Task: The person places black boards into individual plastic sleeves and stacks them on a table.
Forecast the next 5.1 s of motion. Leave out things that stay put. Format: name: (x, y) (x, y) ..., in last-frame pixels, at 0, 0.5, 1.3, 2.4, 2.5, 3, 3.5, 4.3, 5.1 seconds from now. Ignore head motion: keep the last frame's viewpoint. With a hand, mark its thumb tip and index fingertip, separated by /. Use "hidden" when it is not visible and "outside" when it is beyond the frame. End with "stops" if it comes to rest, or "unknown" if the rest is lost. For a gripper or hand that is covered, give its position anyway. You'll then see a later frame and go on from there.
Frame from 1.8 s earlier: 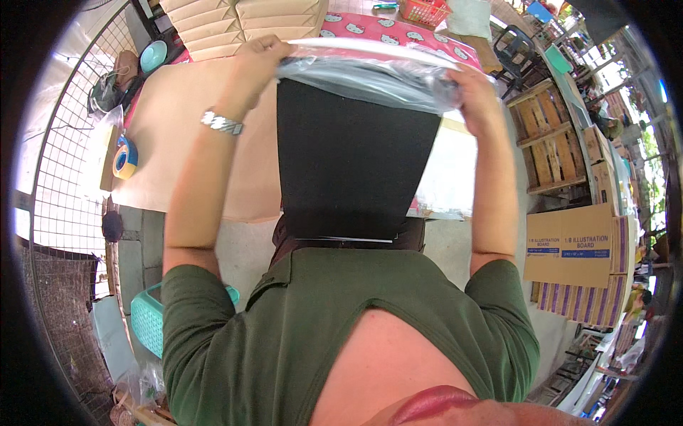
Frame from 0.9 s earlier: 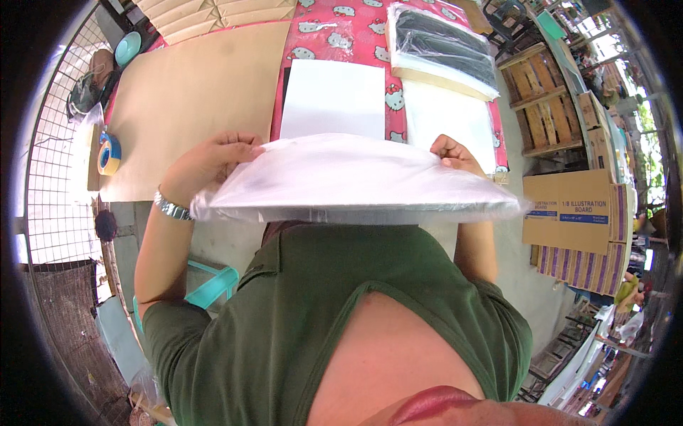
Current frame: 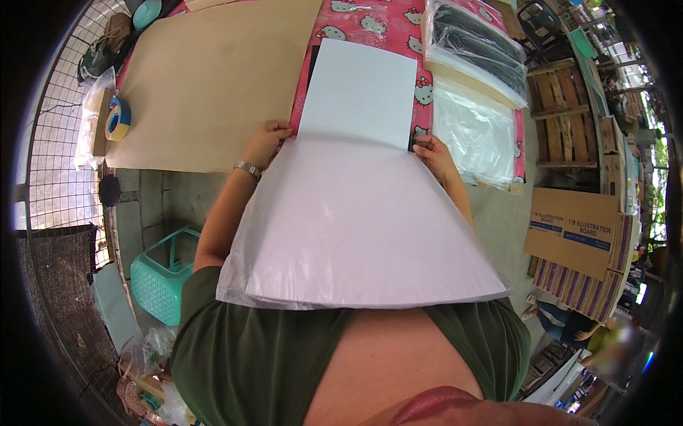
black-and-white illustration board: (357, 218) (363, 197) (365, 53) (234, 81) stops
clear plastic sleeve: (354, 218) (363, 194) (365, 58) (236, 81) stops
black-and-white illustration board: (359, 94) (359, 94) (359, 94) (359, 94) (359, 94) (359, 94) (359, 94) (359, 94) (348, 124)
clear plastic sleeve: hidden hidden hidden (473, 131) (473, 131) (474, 138) (425, 188) (391, 137) (370, 198)
left hand: (288, 133)/(291, 129) (315, 173)/(326, 158) (308, 124)/(307, 118) (265, 110)/(257, 110) (275, 118)/(265, 117) (382, 163)/(393, 137) (420, 143)/(411, 145) (345, 85)/(350, 91) (340, 187)/(328, 192)
right hand: (416, 150)/(418, 140) (421, 190)/(416, 177) (395, 126)/(396, 117) (451, 166)/(453, 163) (450, 163)/(453, 160) (425, 165)/(430, 164) (429, 147)/(436, 132) (396, 121)/(390, 120) (397, 187)/(392, 186)

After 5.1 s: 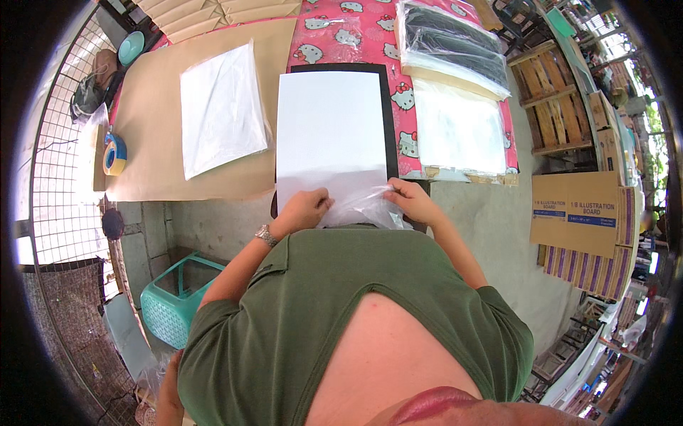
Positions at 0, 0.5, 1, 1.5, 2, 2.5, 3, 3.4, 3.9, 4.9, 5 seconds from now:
black-and-white illustration board: (331, 138) (329, 139) (329, 139) (329, 139) (329, 139) (332, 139) (333, 128) (354, 87) (354, 147) (345, 241) (345, 242)
clear plastic sleeve: (363, 209) (372, 161) (363, 152) (326, 136) (349, 120) (333, 80) (337, 59) (359, 29) (352, 133) (347, 245) (346, 246)
left hand: (332, 201)/(321, 207) (315, 152)/(314, 154) (306, 165)/(315, 152) (260, 114)/(271, 103) (275, 130)/(285, 124) (281, 75)/(283, 75) (280, 52)/(279, 60) outside/(245, 8) (217, 116)/(230, 108) (277, 158)/(280, 154) (274, 159)/(276, 154)
right hand: (388, 195)/(384, 194) (425, 121)/(420, 126) (424, 113)/(418, 101) (387, 155)/(377, 147) (418, 92)/(410, 81) (385, 77)/(384, 70) (395, 54)/(395, 56) (494, 33)/(492, 36) (480, 137)/(472, 111) (404, 160)/(405, 151) (405, 161)/(405, 151)

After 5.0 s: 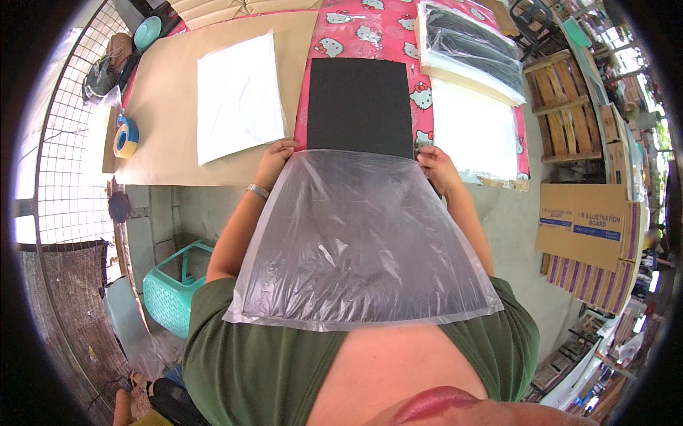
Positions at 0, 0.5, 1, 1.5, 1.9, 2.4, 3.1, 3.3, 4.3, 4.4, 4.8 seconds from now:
black-and-white illustration board: (357, 234) (364, 232) (253, 52) (191, 65) (223, 96) (241, 90) (254, 85) (251, 38) (387, 56) (391, 43) (379, 107)
clear plastic sleeve: (357, 240) (364, 237) (254, 57) (192, 66) (226, 96) (243, 90) (255, 85) (253, 38) (389, 57) (393, 44) (378, 107)
left hand: (292, 149)/(294, 144) (314, 167)/(321, 155) (236, 114)/(232, 117) (175, 88)/(166, 89) (260, 122)/(256, 115) (217, 120)/(205, 121) (209, 106)/(203, 98) (214, 83)/(206, 68) (326, 126)/(311, 101) (315, 113)/(279, 90) (283, 83)/(272, 65)
right hand: (420, 160)/(422, 151) (407, 178)/(400, 166) (388, 139)/(385, 136) (389, 145)/(389, 140) (385, 147)/(385, 142) (386, 147)/(386, 142) (385, 144)/(384, 139) (390, 128)/(392, 117) (426, 131)/(436, 117) (450, 122)/(460, 109) (467, 114)/(468, 100)

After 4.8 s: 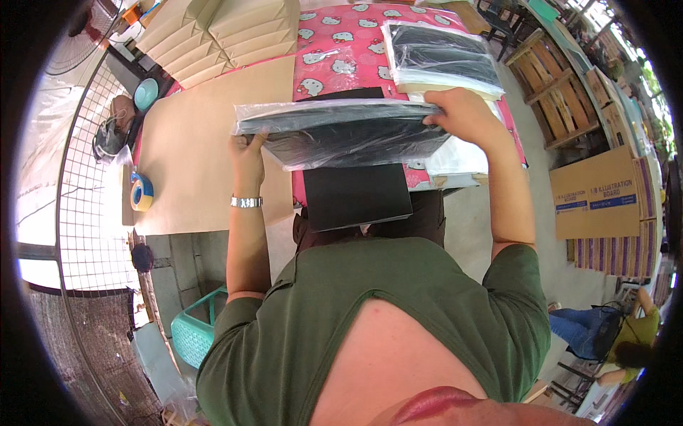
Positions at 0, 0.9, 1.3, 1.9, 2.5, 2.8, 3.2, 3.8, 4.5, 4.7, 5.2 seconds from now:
black-and-white illustration board: (347, 133) (360, 113) (368, 81) (430, 25) (452, 46) (446, 50) stops
clear plastic sleeve: (347, 133) (360, 113) (368, 81) (430, 25) (452, 46) (446, 50) stops
left hand: (268, 129)/(256, 114) (295, 140)/(293, 134) (309, 124)/(311, 123) (270, 157)/(260, 156) (279, 166)/(268, 162) stops
right hand: (437, 119)/(435, 105) (438, 129)/(435, 131) (416, 131)/(401, 128) (445, 60)/(449, 59) (445, 60)/(451, 60) (440, 67)/(445, 67) (440, 68)/(441, 68) (452, 124)/(455, 121) (439, 167)/(441, 157) (463, 145)/(472, 138) (450, 148)/(457, 148)

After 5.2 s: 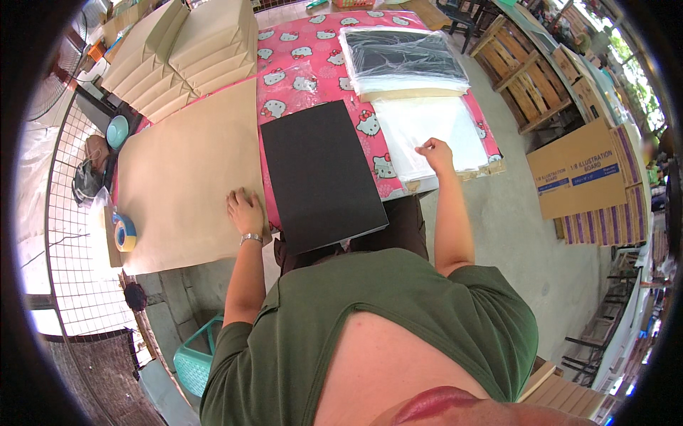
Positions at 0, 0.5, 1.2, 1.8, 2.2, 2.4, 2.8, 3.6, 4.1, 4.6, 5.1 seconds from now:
clear plastic sleeve: (429, 135) (431, 136) (393, 216) (343, 202) (344, 205) (317, 201) (348, 206) (312, 167) (304, 121) (300, 118) (308, 120)
left hand: (253, 194)/(240, 189) (303, 191)/(300, 178) (355, 186)/(348, 189) (313, 184)/(317, 189) (300, 216)/(311, 214) (251, 187)/(267, 185) (294, 229)/(303, 222) (231, 169)/(248, 162) (259, 129)/(261, 128) (263, 123)/(266, 129) (267, 131)/(271, 135)
right hand: (419, 150)/(427, 149) (413, 159)/(412, 156) (359, 183)/(366, 167) (343, 169)/(341, 173) (376, 143)/(367, 148) (364, 188)/(360, 191) (375, 149)/(366, 151) (363, 134)/(353, 129) (339, 105)/(344, 98) (343, 99)/(347, 100) (347, 101)/(351, 100)

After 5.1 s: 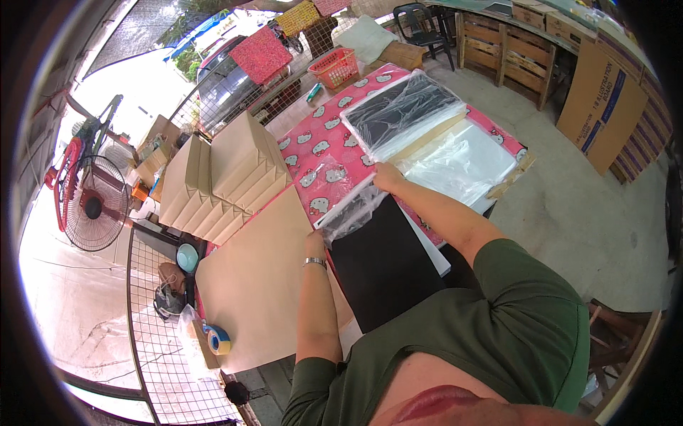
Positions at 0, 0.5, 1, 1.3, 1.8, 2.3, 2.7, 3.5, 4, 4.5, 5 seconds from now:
black-and-white illustration board: (382, 256) (363, 243) (324, 238) (331, 223) (322, 198) (327, 193) (374, 256) (373, 271) (343, 249) (271, 279) (282, 308)
clear plastic sleeve: (350, 209) (328, 192) (336, 232) (317, 195) (321, 194) (328, 187) (376, 251) (376, 271) (347, 249) (270, 281) (282, 309)
left hand: (321, 230)/(326, 232) (283, 214)/(287, 220) (260, 253)/(266, 259) (250, 227)/(258, 228) (308, 255)/(309, 256) (299, 242)/(302, 232) (344, 280)/(346, 277) (362, 353)/(365, 347) (382, 307)/(347, 282) (253, 329)/(257, 328) (310, 340)/(301, 345)
right hand: (374, 179)/(377, 176) (351, 160)/(351, 154) (389, 161)/(373, 146) (380, 145)/(368, 141) (400, 196)/(395, 195) (387, 186)/(380, 176) (408, 237)/(406, 238) (454, 289)/(452, 288) (391, 284)/(391, 285) (388, 211)/(384, 207) (451, 197)/(449, 194)

